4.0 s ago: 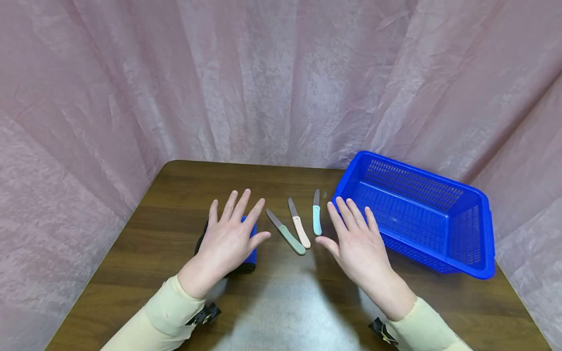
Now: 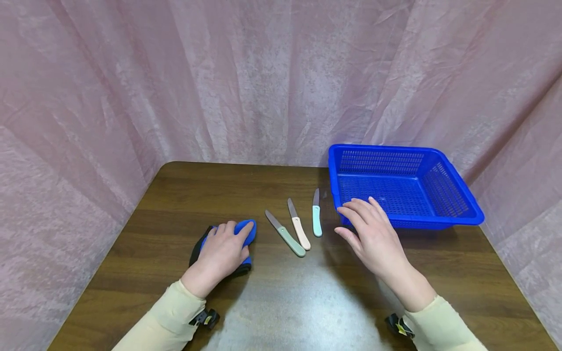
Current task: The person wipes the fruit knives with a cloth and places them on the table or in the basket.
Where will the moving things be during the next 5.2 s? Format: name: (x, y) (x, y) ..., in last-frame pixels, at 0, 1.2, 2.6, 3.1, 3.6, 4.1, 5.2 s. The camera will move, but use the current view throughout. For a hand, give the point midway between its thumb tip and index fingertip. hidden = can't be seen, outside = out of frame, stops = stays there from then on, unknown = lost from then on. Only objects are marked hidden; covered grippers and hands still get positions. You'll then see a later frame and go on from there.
folded blue cloth: (227, 246) (223, 243) (239, 232) (245, 228) (250, 213) (242, 206) (255, 209)
fruit knife with light blue handle: (316, 212) (315, 211) (311, 216) (313, 219) (310, 216) (305, 201) (295, 203)
left hand: (246, 234) (243, 225) (255, 215) (259, 209) (265, 196) (257, 192) (270, 199)
right hand: (334, 219) (307, 229) (314, 226) (314, 230) (313, 220) (305, 207) (297, 210)

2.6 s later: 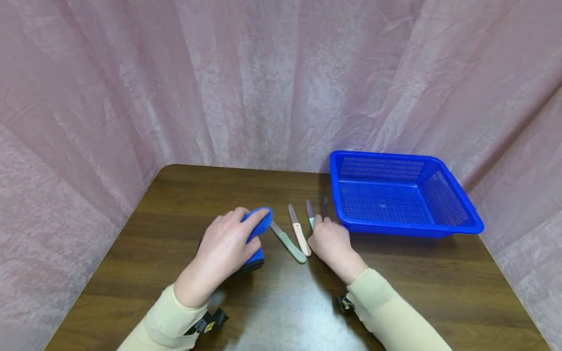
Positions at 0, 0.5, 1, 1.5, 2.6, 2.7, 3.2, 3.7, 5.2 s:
folded blue cloth: (245, 239) (251, 234) (259, 220) (254, 216) (265, 222) (266, 223) (269, 228) (269, 228) (258, 220)
fruit knife with light blue handle: (313, 221) (314, 225) (312, 222) (309, 208) (299, 210) stops
left hand: (258, 221) (262, 215) (269, 202) (261, 197) (274, 205) (276, 207) (280, 211) (279, 211) (266, 202)
right hand: (315, 231) (315, 236) (314, 225) (308, 213) (301, 216) stops

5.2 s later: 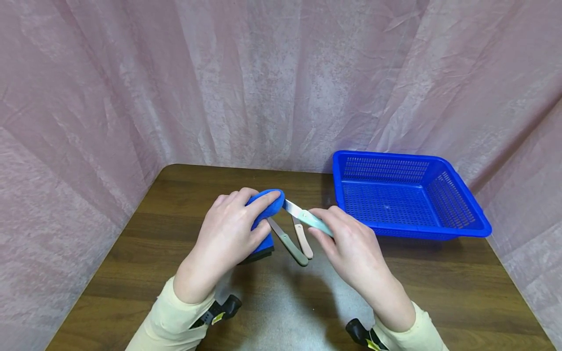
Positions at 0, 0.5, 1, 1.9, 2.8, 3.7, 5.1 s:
folded blue cloth: (259, 223) (256, 221) (254, 219) (254, 218) (251, 216) (274, 235) (264, 227)
left hand: (267, 205) (264, 202) (260, 200) (260, 200) (258, 198) (286, 218) (273, 209)

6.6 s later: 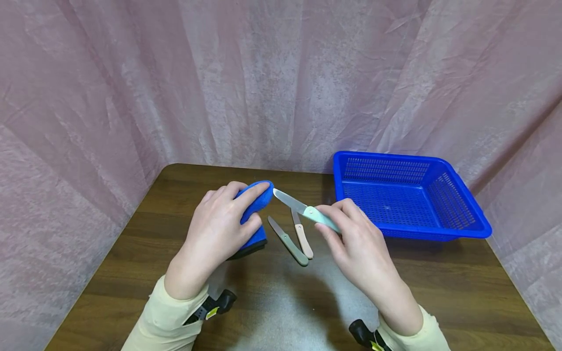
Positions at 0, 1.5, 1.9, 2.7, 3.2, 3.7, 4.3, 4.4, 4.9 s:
folded blue cloth: (250, 216) (270, 228) (273, 230) (273, 231) (276, 233) (282, 238) (278, 233) (276, 232) (270, 227)
left hand: (256, 198) (279, 209) (282, 211) (282, 212) (286, 216) (293, 221) (288, 215) (286, 213) (279, 208)

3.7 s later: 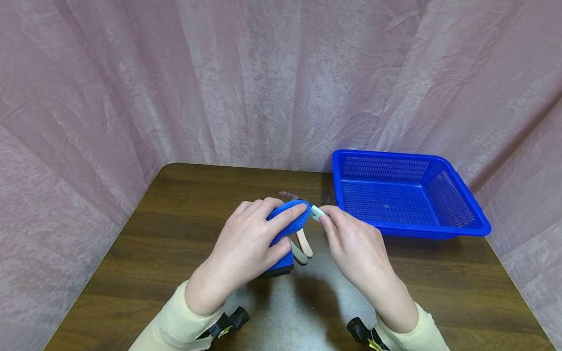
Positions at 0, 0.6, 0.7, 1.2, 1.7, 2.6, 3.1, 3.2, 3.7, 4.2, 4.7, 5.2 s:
folded blue cloth: (281, 237) (277, 232) (275, 231) (268, 227) (265, 223) (265, 223) (265, 223) (265, 223) (260, 220) (276, 231) (283, 236) (277, 232)
left hand: (292, 220) (287, 214) (285, 212) (278, 207) (273, 203) (274, 203) (274, 202) (273, 202) (267, 199) (285, 211) (294, 217) (286, 212)

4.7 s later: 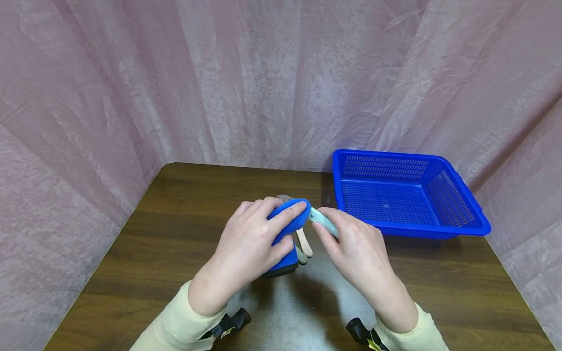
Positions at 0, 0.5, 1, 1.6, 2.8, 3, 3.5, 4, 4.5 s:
folded blue cloth: (283, 236) (276, 232) (271, 227) (266, 224) (265, 222) (262, 220) (259, 219) (258, 219) (264, 224)
fruit knife with light blue handle: (312, 214) (310, 213) (310, 214) (310, 214) (311, 212) (311, 212) (311, 212) (320, 209) (351, 204)
left hand: (294, 217) (285, 212) (279, 207) (274, 202) (271, 201) (268, 199) (266, 197) (265, 197) (271, 203)
right hand: (313, 219) (312, 221) (311, 221) (312, 220) (313, 220) (313, 219) (313, 219) (321, 217) (353, 212)

